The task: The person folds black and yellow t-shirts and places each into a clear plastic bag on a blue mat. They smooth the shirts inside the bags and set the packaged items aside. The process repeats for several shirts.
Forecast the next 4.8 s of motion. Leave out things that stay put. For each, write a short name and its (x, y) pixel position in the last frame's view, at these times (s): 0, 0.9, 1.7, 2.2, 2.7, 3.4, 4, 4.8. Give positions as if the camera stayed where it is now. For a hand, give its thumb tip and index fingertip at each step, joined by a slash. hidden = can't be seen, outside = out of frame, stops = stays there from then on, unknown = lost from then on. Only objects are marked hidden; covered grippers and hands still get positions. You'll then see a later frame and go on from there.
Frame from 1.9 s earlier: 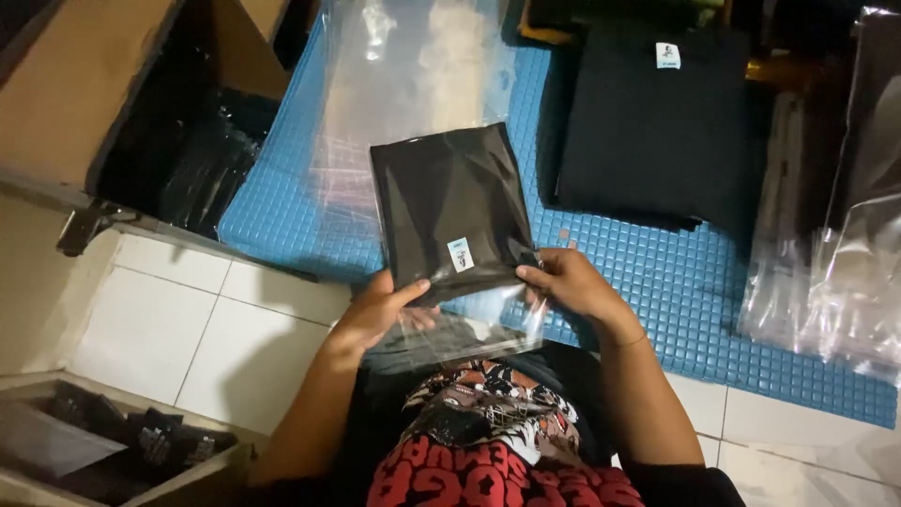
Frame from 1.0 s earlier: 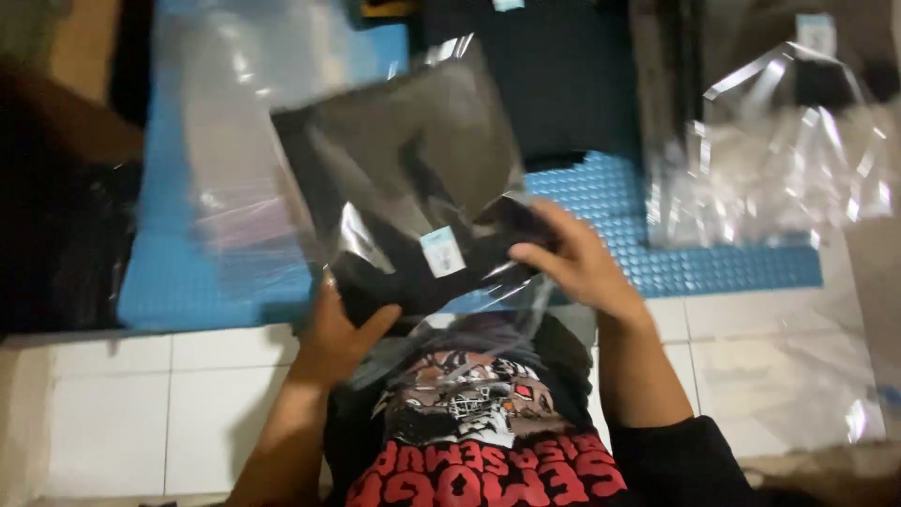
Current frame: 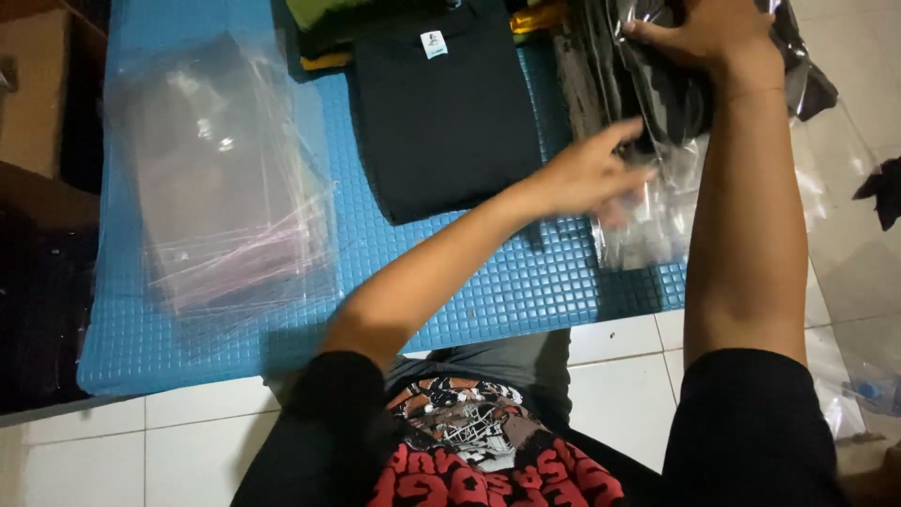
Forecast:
black t-shirt in clear bag: (685, 75) (606, 75) stops
folded black t-shirt: (443, 120) (440, 111) (382, 262) (348, 303) (348, 309) (352, 257) (334, 238) (382, 201)
clear plastic bag: (218, 176) (218, 176) (218, 176) (218, 176) (218, 176) (218, 176) (218, 176) (209, 201)
left hand: (648, 178)/(634, 125) (297, 264)/(266, 242) (348, 332)/(342, 319) (294, 354)/(284, 315) (289, 304)/(295, 258) (343, 312)/(319, 318) (372, 289)/(367, 280) (189, 239)/(193, 237)

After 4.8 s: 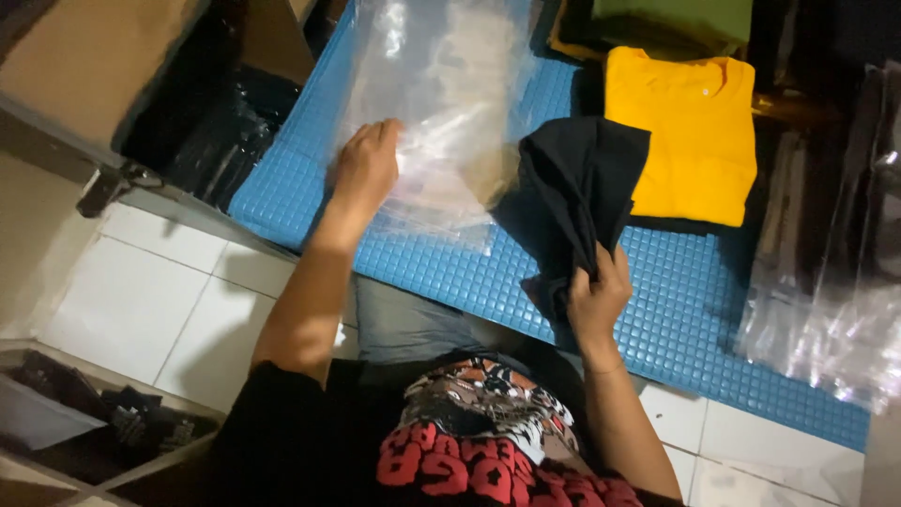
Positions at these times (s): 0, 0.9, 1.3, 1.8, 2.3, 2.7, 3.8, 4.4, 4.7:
folded black t-shirt: (584, 197) (524, 223) (506, 211) (524, 186) (523, 182) (551, 206) (577, 166) (494, 221) (492, 222)
clear plastic bag: (429, 120) (436, 121) (442, 114) (471, 100) (482, 101) (537, 103) (579, 144) (511, 237) (509, 245)
left hand: (397, 143)/(401, 143) (422, 191)/(405, 161) (414, 207)/(417, 181) (478, 184)/(486, 168) (562, 229)/(573, 219) (589, 282)/(580, 208) (584, 363)/(599, 286) (406, 209)/(466, 196) (409, 223)/(459, 210)
right hand: (585, 263)/(584, 243) (558, 279)/(551, 260) (548, 253)/(539, 234) (547, 252)/(547, 227) (547, 241)/(548, 223) (572, 235)/(560, 251) (561, 248)/(570, 240) (552, 272)/(544, 257) (538, 266)/(535, 257)

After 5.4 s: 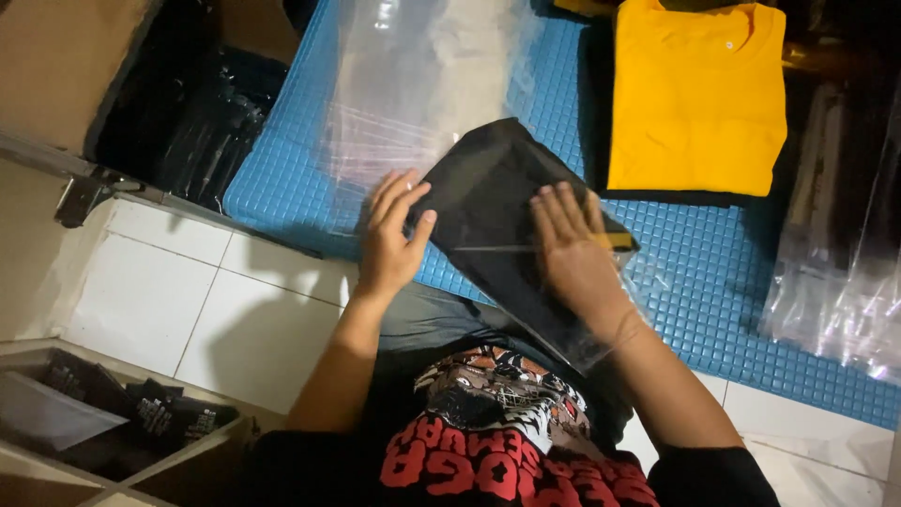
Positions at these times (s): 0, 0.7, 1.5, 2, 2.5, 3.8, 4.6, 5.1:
folded black t-shirt: (514, 225) (517, 228) (523, 229) (528, 225) (563, 178) (494, 198) (500, 194) (501, 192)
clear plastic bag: (521, 239) (526, 238) (538, 238) (541, 233) (566, 186) (500, 209) (506, 203) (507, 201)
left hand: (431, 212)/(427, 183) (459, 146)/(444, 128) (475, 137)/(465, 116) (520, 261)/(513, 236) (423, 183)/(502, 151) (393, 183)/(376, 148) (406, 188)/(393, 144) (411, 188)/(388, 147)
right hand: (534, 243)/(530, 205) (466, 224)/(503, 169) (627, 294)/(622, 281) (632, 231)/(649, 208) (553, 289)/(557, 300) (503, 259)/(501, 204) (463, 173)/(487, 112) (436, 203)/(420, 148)

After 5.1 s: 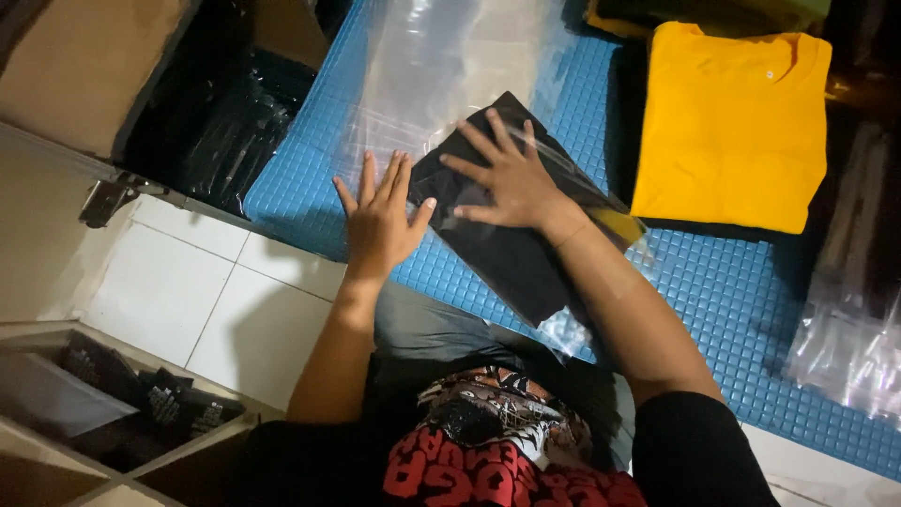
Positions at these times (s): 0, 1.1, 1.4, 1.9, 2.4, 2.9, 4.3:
folded black t-shirt: (521, 211) (517, 215) (518, 211) (520, 217) (510, 217) (510, 214) (588, 230)
clear plastic bag: (527, 221) (521, 226) (524, 223) (530, 231) (519, 234) (524, 233) (590, 218)
left hand: (430, 201)/(410, 159) (448, 212)/(430, 158) (442, 212)/(431, 161) (446, 219)/(433, 168) (528, 373)/(563, 308) (538, 367)/(557, 336) (469, 78)/(525, 84)
right hand: (454, 218)/(441, 162) (440, 208)/(459, 133) (472, 254)/(466, 188) (585, 308)/(589, 269) (643, 277)/(648, 259) (640, 308)/(651, 284) outside/(848, 143)

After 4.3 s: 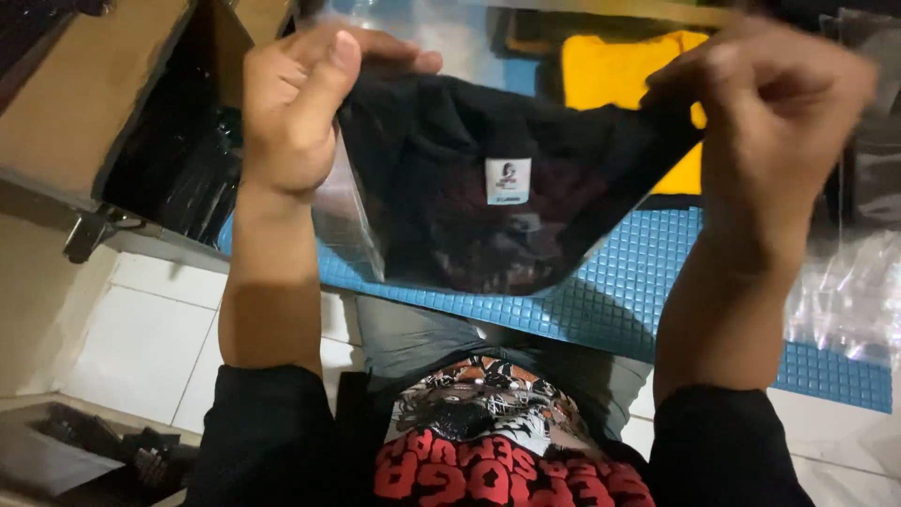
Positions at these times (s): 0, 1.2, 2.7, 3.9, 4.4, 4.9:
folded black t-shirt: (500, 176) (467, 181) (472, 178) (476, 182) (474, 182) (493, 224)
clear plastic bag: (500, 166) (476, 199) (478, 195) (482, 199) (479, 199) (500, 246)
left hand: (354, 33)/(411, 48) (551, 163)/(566, 128) (472, 157)/(476, 135) (491, 190)/(499, 150) (447, 262)/(420, 257) (453, 263)/(444, 248)
right hand: (700, 44)/(666, 70) (542, 330)/(527, 339) (485, 234)/(499, 183) (528, 298)/(537, 265) (535, 222)/(557, 219) (566, 239)/(558, 227)

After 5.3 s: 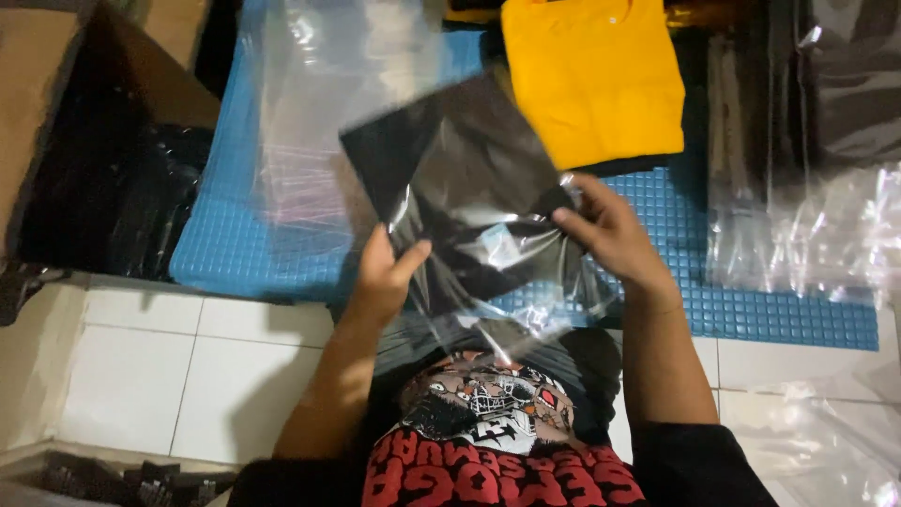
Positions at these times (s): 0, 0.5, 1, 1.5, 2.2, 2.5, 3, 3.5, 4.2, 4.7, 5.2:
folded black t-shirt: (462, 197) (597, 99) outside outside (884, 100) (884, 100) (884, 100) (884, 100) (884, 100) hidden hidden
clear plastic bag: (474, 218) (596, 123) outside outside (882, 132) (882, 132) (882, 132) (882, 132) (882, 132) hidden hidden
folded yellow t-shirt: (598, 77) (598, 77) (598, 77) (583, 83) (574, 98) (505, 189) (456, 253) (487, 206) (487, 209) (488, 195) (520, 133)
stack of folded black t-shirts: hidden hidden hidden hidden (567, 191) (567, 191) (578, 106) (593, 87) (575, 87) stops
left hand: (430, 247)/(417, 224) (543, 134)/(530, 104) (836, 90)/(835, 28) (687, 147)/(691, 95) (514, 156)/(546, 148) (410, 207)/(402, 185) (408, 272)/(405, 249) (457, 153)/(463, 115) (449, 259)/(434, 251) (485, 260)/(503, 236) (333, 176)/(339, 148)
right hand: (546, 218)/(545, 180) (670, 133)/(683, 103) outside outside (623, 162)/(623, 141) (476, 289)/(475, 282) (571, 202)/(564, 142) (586, 175)/(585, 164) (530, 207)/(543, 186) (488, 252)/(508, 220) (538, 179)/(541, 173)

